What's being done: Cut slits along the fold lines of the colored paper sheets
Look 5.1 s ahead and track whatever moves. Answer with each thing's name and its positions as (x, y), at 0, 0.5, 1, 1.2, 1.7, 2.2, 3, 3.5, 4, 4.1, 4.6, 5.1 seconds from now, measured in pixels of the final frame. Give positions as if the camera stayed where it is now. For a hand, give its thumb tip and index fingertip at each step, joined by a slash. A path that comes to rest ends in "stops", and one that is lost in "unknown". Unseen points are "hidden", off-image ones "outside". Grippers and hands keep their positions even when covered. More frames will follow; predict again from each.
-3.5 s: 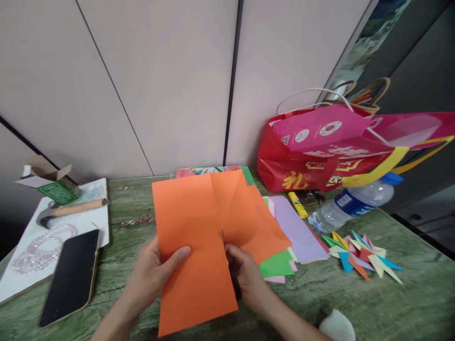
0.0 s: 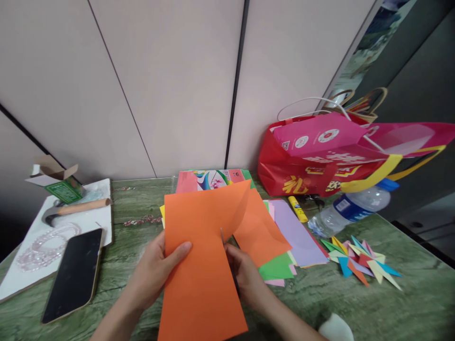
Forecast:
black-handled scissors: (227, 252) (228, 255) (230, 263) (230, 263) (230, 262) (231, 261) (230, 261) (231, 261) (231, 261) (232, 261) (232, 261) (230, 266)
left hand: (193, 242)/(192, 236) (192, 242)/(191, 235) (193, 242)/(191, 235) (193, 242)/(191, 235) (194, 242)/(192, 235) (197, 247)/(196, 233) (198, 248)/(197, 235) (196, 248)/(197, 233) (200, 248)/(197, 237) (200, 248)/(196, 237) (200, 249)/(198, 235) (188, 242)/(192, 232)
right hand: (208, 278)/(208, 256) (210, 271)/(208, 255) (214, 265)/(209, 255) (216, 261)/(215, 265) (213, 266)/(213, 263) (211, 272)/(211, 254) (212, 273)/(214, 259) (211, 273)/(215, 260) (214, 267)/(216, 260) (214, 268)/(215, 259) (213, 267)/(215, 261) (210, 273)/(214, 266)

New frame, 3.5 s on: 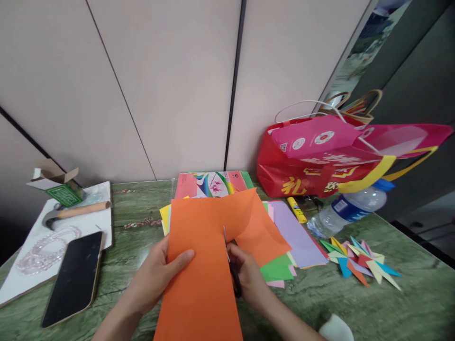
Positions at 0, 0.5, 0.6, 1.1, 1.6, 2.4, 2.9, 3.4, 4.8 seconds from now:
orange paper sheet: (208, 250) (208, 250) (208, 250) (208, 250) (203, 253) (205, 258) stops
left hand: (196, 250)/(197, 235) (199, 250)/(197, 239) (200, 250)/(196, 239) (200, 250)/(198, 236) (188, 243)/(191, 234) (195, 247)/(195, 252) stops

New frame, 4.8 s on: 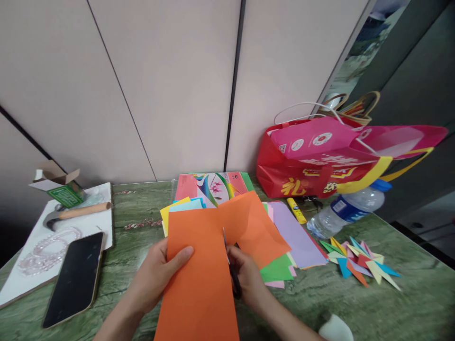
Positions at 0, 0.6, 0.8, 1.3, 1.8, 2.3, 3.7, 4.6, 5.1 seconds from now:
orange paper sheet: (205, 258) (205, 258) (205, 258) (205, 259) (205, 259) (204, 259) hidden (183, 252) (203, 223)
black-handled scissors: (230, 264) (231, 264) (231, 264) (230, 265) (231, 265) (232, 264) (241, 250) (229, 295) (255, 253)
right hand: (210, 273)/(212, 261) (210, 279)/(218, 264) (210, 279)/(218, 265) (210, 277)/(218, 266) (213, 271)/(218, 267) (213, 270)/(219, 269) (227, 247)/(230, 242) (226, 340)/(213, 312) (236, 259)/(239, 241)

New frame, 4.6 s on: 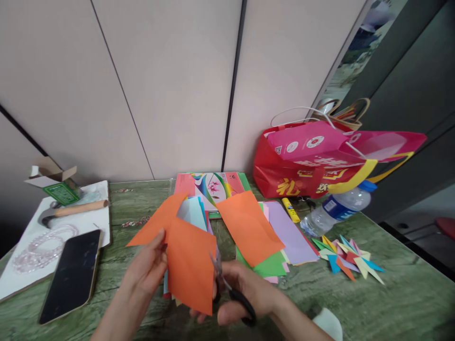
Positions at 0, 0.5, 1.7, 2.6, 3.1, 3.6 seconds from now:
orange paper sheet: (181, 248) (201, 220) (189, 224) (190, 228) stops
black-handled scissors: (226, 286) (251, 248) (207, 271) (212, 270) stops
left hand: (166, 234)/(169, 228) (179, 234)/(182, 228) (198, 235)/(197, 233) (199, 242)/(200, 242) stops
right hand: (223, 325)/(210, 303) (233, 253)/(236, 236) (186, 286)/(193, 269) (196, 279)/(199, 269) (194, 287)/(200, 271) (195, 281)/(203, 271)

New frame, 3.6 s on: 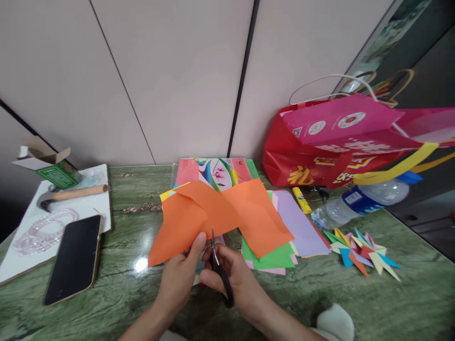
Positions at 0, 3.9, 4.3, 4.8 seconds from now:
right hand: (199, 278)/(206, 265) (203, 262)/(210, 270) stops

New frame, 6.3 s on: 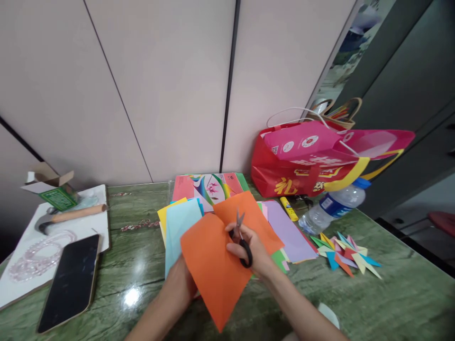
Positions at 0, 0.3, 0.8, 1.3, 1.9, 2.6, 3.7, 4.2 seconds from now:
orange paper sheet: (217, 265) (237, 230) (245, 227) stops
black-handled scissors: (240, 241) (261, 222) (264, 217) (234, 245) (236, 241) (234, 242) (268, 217) (260, 221)
light blue paper sheet: (181, 224) (181, 224) (193, 240) (199, 231) (205, 239) (208, 250) (217, 223) (207, 212)
left hand: (195, 244)/(196, 235) (182, 245)/(174, 229) (181, 239)/(168, 220) (188, 235)/(174, 218) (210, 270)/(206, 226) (209, 269)/(180, 214) (197, 238)/(202, 235) (190, 233)/(193, 234)
right hand: (226, 246)/(226, 234) (251, 227)/(248, 215) (261, 224)/(257, 211) (220, 245)/(222, 230) (221, 243)/(224, 229) (220, 246)/(223, 231) (254, 216)/(259, 211) (247, 223)/(251, 214)

